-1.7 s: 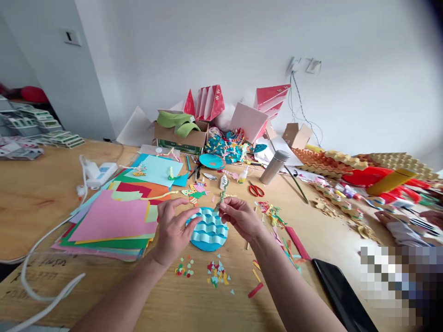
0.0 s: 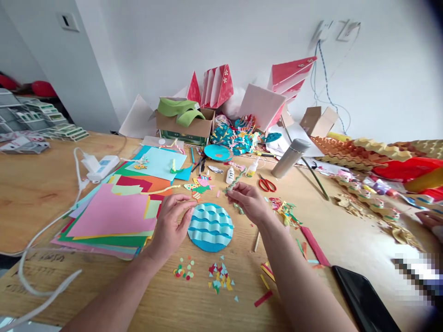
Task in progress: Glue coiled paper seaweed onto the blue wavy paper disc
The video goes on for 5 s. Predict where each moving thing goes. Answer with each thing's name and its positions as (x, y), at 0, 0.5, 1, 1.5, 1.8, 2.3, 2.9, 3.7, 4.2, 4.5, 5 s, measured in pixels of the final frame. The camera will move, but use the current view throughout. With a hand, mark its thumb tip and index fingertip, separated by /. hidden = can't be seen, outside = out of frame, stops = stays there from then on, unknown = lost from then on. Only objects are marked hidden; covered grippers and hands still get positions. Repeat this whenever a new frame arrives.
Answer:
green patterned coiled paper seaweed strip: (235, 181) (221, 188) (215, 190) (218, 193) (222, 191) (214, 191) (211, 193) (210, 195) stops
left hand: (191, 209)/(197, 204) (193, 208)/(197, 205) (211, 186)/(208, 182) (221, 179)/(220, 180) (210, 180)/(211, 181) (204, 196)/(206, 195) (206, 199)/(208, 198) (205, 201)/(206, 202) (206, 203)/(207, 203) unknown
right hand: (227, 193)/(232, 193) (215, 200)/(221, 202) (219, 204)/(219, 207) (222, 203)/(221, 205) (221, 200)/(222, 202) (214, 200)/(214, 202) (211, 202)/(211, 203) (211, 204)/(209, 204) stops

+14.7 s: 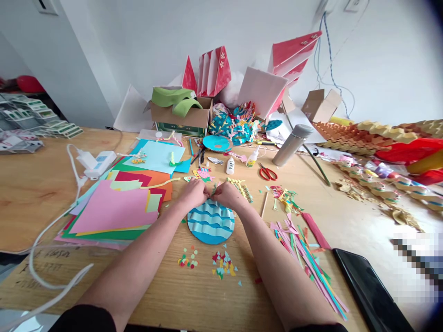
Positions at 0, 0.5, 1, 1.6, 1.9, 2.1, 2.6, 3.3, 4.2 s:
left hand: (206, 195)/(207, 197) (205, 195)/(209, 197) (204, 195)/(208, 197) (206, 194)/(207, 195) (205, 193)/(207, 193) (204, 194)/(208, 192) (202, 191)/(208, 190) (201, 175)/(206, 168) (200, 168)/(201, 158)
right hand: (213, 198)/(213, 199) (214, 199)/(212, 199) (214, 199)/(212, 199) (213, 200)/(212, 201) (214, 200)/(212, 200) (215, 199)/(212, 199) (227, 190)/(224, 187) (253, 186)/(254, 187) (250, 196)/(252, 196)

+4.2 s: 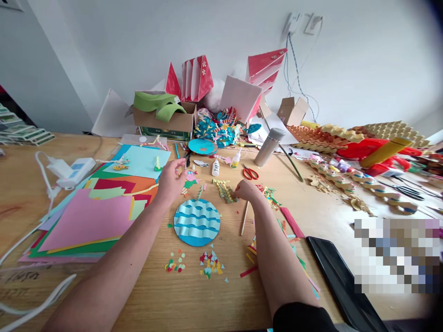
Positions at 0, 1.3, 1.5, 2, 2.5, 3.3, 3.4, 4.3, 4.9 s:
yellow-green coiled paper seaweed strip: (232, 192) (236, 163) (211, 171) (187, 207) (205, 220) (238, 197) (239, 197) (233, 201) (234, 204)
left hand: (184, 171)/(186, 161) (181, 202)/(181, 189) (183, 205)/(184, 197) (191, 214)/(192, 214) (201, 227)/(202, 223) (207, 196)/(205, 190) (204, 196)/(203, 194) (198, 199)/(197, 199) (194, 201)/(198, 197)
right hand: (234, 195)/(236, 195) (234, 159)/(233, 166) (209, 173)/(212, 178) (189, 211)/(193, 207) (203, 221)/(208, 227) (229, 199)/(233, 205) (231, 199)/(233, 206) (229, 206)/(229, 210) (232, 212)/(232, 217)

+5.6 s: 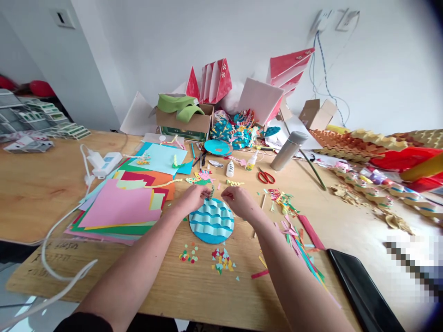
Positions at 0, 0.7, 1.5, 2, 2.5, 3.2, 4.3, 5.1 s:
left hand: (202, 198)/(212, 195) (204, 198)/(212, 196) (203, 199)/(203, 200) stops
right hand: (226, 198)/(222, 200) (214, 199)/(213, 199) (211, 199)/(211, 199) stops

